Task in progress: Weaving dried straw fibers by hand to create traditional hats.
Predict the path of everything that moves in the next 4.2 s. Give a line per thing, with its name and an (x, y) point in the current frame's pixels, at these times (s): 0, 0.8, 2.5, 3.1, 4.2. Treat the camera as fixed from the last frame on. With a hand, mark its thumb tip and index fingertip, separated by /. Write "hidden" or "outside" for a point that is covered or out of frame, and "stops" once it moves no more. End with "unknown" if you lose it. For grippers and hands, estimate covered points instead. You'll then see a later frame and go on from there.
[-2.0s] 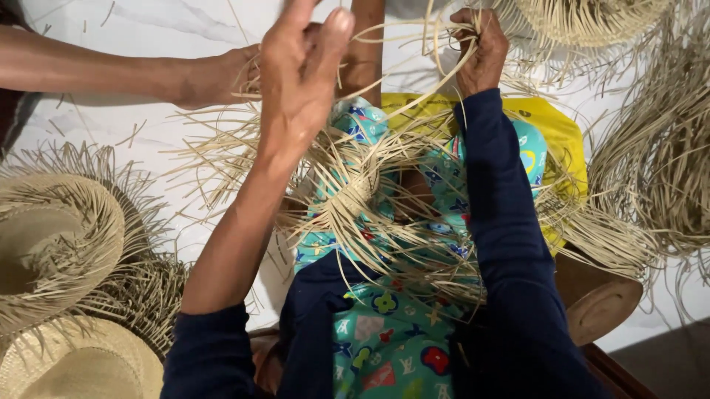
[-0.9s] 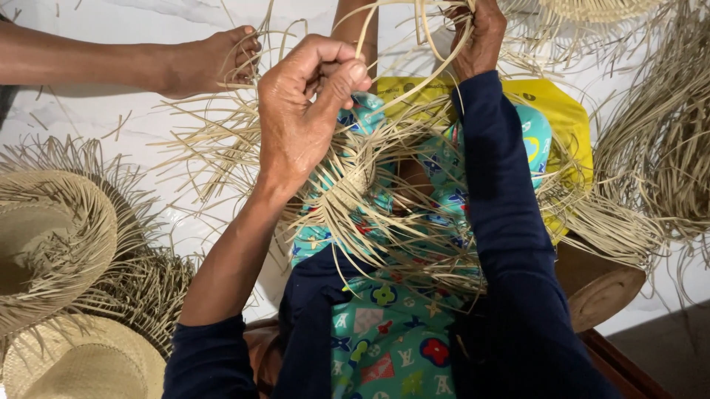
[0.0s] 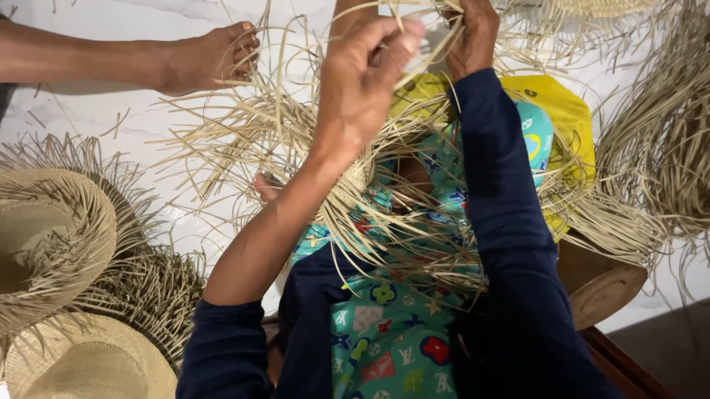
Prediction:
long single straw strand: (433, 53) (409, 64) (505, 96) (457, 54) (362, 84)
small bunch of loose straw fibers: (446, 11) (444, 16) hidden (470, 15) (419, 61)
left hand: (415, 48)/(414, 26) (378, 46)/(380, 28) (471, 129)/(477, 134) (431, 98)/(435, 86) (349, 114)/(354, 111)

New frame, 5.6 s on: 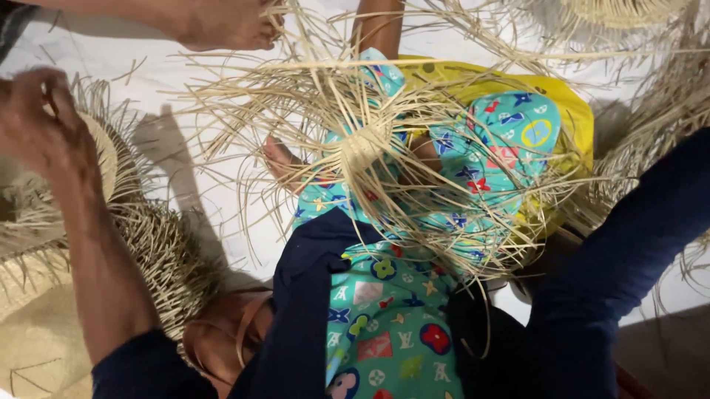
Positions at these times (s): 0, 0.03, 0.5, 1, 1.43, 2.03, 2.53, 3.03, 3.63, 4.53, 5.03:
long single straw strand: (377, 62) (376, 63) (376, 69) (412, 77) (531, 54) (452, 81) (377, 107) (290, 102) (365, 134) (390, 167) (401, 164)
left hand: (52, 70)/(63, 75) (42, 67)/(56, 66) (350, 76)/(347, 75) (368, 97)/(372, 85) (286, 30)/(284, 15) (305, 74)/(305, 61) (368, 118)/(373, 107) (72, 107)/(80, 111) (334, 135)/(334, 136) (336, 140)/(343, 143) (338, 140)/(338, 145)
right hand: (690, 35)/(700, 13) (690, 35)/(700, 13) (379, 82)/(370, 32) (401, 60)/(399, 42) (661, 104)/(672, 64) (611, 80)/(600, 75) (385, 112)/(390, 108) (460, 97)/(458, 97) (359, 120)/(365, 122) (348, 146)/(349, 145) (343, 116)/(355, 123)

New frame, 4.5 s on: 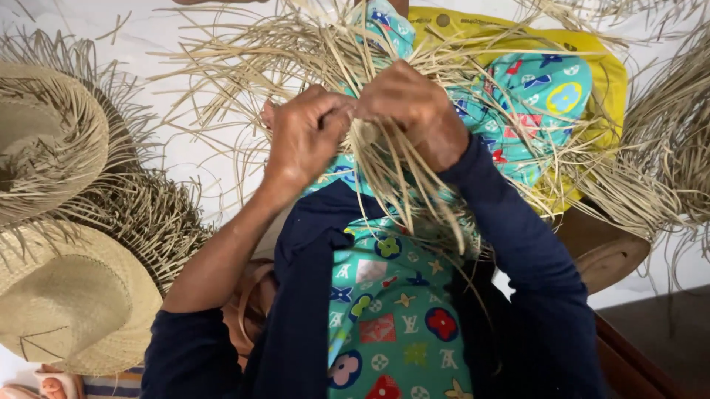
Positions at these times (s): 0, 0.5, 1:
partly woven straw hat crown: (366, 131) (380, 123) (384, 121)
long single straw strand: (408, 150) (422, 147) (426, 151)
right hand: (362, 124)/(362, 122) (357, 90)/(371, 96) (359, 100)/(363, 95)

